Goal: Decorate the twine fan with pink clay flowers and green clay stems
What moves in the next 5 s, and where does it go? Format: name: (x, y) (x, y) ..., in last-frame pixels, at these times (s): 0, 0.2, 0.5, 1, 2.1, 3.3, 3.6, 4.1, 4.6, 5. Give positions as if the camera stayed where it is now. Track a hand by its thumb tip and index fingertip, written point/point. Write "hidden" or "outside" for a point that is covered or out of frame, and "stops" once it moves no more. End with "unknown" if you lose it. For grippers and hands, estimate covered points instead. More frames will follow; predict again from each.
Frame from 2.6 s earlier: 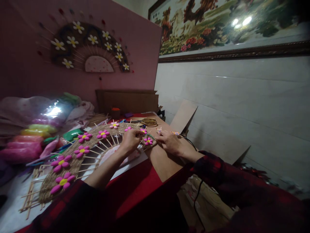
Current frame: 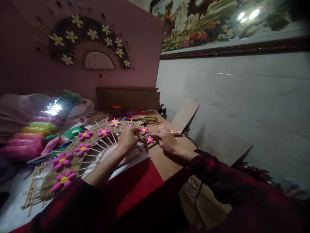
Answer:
long green clay stem: (146, 135) (147, 135) (147, 135) (146, 135) (144, 136) (141, 135) stops
right hand: (157, 138)/(150, 136) (157, 137)/(150, 135) (161, 139)/(155, 137) (160, 140)/(155, 141) (155, 138)/(147, 135) (151, 140)/(143, 137) (152, 140)/(143, 137) (149, 139)/(142, 136) stops

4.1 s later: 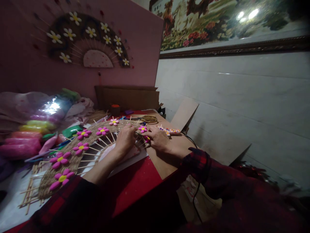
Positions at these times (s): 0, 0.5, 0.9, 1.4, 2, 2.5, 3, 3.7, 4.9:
long green clay stem: (139, 134) (139, 134) (138, 133) (137, 132) (137, 130) (136, 128) (136, 128) (136, 129) (137, 132)
left hand: (134, 132)/(139, 132) (134, 132)/(139, 131) (133, 131)/(136, 129) (131, 129)/(135, 126) (134, 125)/(137, 124) (135, 124)/(135, 124) (133, 124)/(135, 123) (132, 125)/(136, 123) (129, 124)/(131, 122)
right hand: (148, 138)/(141, 135) (147, 138)/(140, 135) (147, 137)/(139, 135) (146, 137)/(139, 134) (146, 137)/(140, 135) (145, 137)/(139, 135) (145, 136)/(139, 133) (144, 133)/(138, 131) (137, 123)/(137, 123)

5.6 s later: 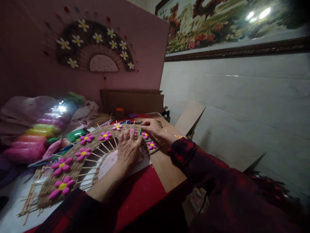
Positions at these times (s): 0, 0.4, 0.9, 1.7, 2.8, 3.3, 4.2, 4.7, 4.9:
long green clay stem: (140, 133) (140, 134) (140, 134) (137, 136) (138, 138) (138, 138) (137, 135) (140, 141) (140, 141)
left hand: (138, 142)/(141, 137) (138, 142)/(139, 139) (146, 148)/(148, 145) (159, 161)/(161, 156) (161, 161)/(160, 158) (161, 162)/(160, 159) (163, 165)/(163, 164) (171, 178)/(166, 177) (169, 176)/(166, 176)
right hand: (143, 127)/(142, 128) (141, 127)/(140, 128) (140, 128)/(138, 127) (137, 128)/(137, 127) (146, 126)/(140, 126) (144, 131)/(138, 129) (148, 139)/(141, 139) (151, 143)/(147, 141) (147, 143)/(146, 137)

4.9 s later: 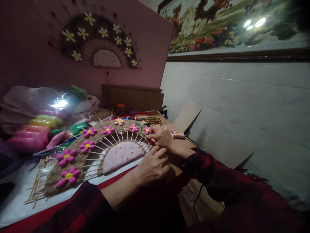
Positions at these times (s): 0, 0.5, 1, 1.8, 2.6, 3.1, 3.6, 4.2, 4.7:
right hand: (149, 138)/(147, 132) (149, 138)/(144, 136) (158, 134)/(150, 133) (163, 137)/(156, 138) (163, 139)/(157, 139) (164, 139)/(159, 141) (161, 138)/(156, 138) (156, 140)/(149, 138) (152, 138)/(145, 136)

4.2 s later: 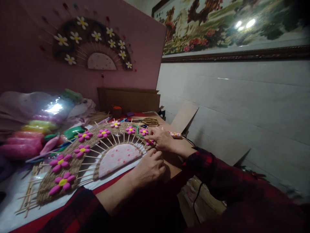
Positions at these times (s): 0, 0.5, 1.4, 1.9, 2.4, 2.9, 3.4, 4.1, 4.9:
small green clay piece: hidden hidden hidden hidden hidden hidden hidden (106, 122) (117, 130)
left hand: (166, 170)/(162, 170) (166, 171)/(162, 170) (167, 173)/(163, 171) (166, 169)/(164, 168) (133, 126)/(131, 135) (40, 127)/(46, 122) (61, 137)/(52, 135) (106, 121)/(104, 125) (117, 129)/(114, 129)
right hand: (152, 141)/(146, 140) (148, 139)/(141, 138) (142, 129)/(135, 129) (158, 118)/(161, 122) (144, 98)/(145, 108) (149, 116)/(147, 123) (148, 116)/(146, 122) (149, 117)/(146, 123) (137, 125)/(134, 128)

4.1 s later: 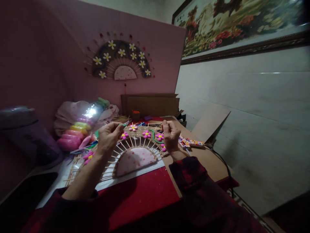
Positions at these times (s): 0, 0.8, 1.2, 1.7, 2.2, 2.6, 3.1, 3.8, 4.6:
floral patterned glue gun: (189, 142) (189, 142) (189, 142) (189, 142) (185, 140) (191, 126) (168, 121) (146, 120) (182, 139)
small green clay piece: (124, 125) (133, 133) (113, 126) (165, 159) (166, 162) (167, 164) (168, 167) (170, 171) (155, 149)
left hand: (124, 125)/(123, 128) (134, 132)/(131, 132) (111, 121)/(112, 127) (160, 157)/(165, 158) (162, 159)/(165, 159) (163, 160)/(165, 159) (165, 167)/(168, 168) (166, 171)/(168, 173) (152, 150)/(155, 149)
right hand: (165, 122)/(162, 128) (152, 129)/(149, 132) (156, 127)/(152, 130) (174, 116)/(170, 122) (191, 147)/(186, 139) (192, 136)/(194, 135) (165, 135)/(172, 136) (141, 126)/(152, 132) (185, 145)/(181, 139)

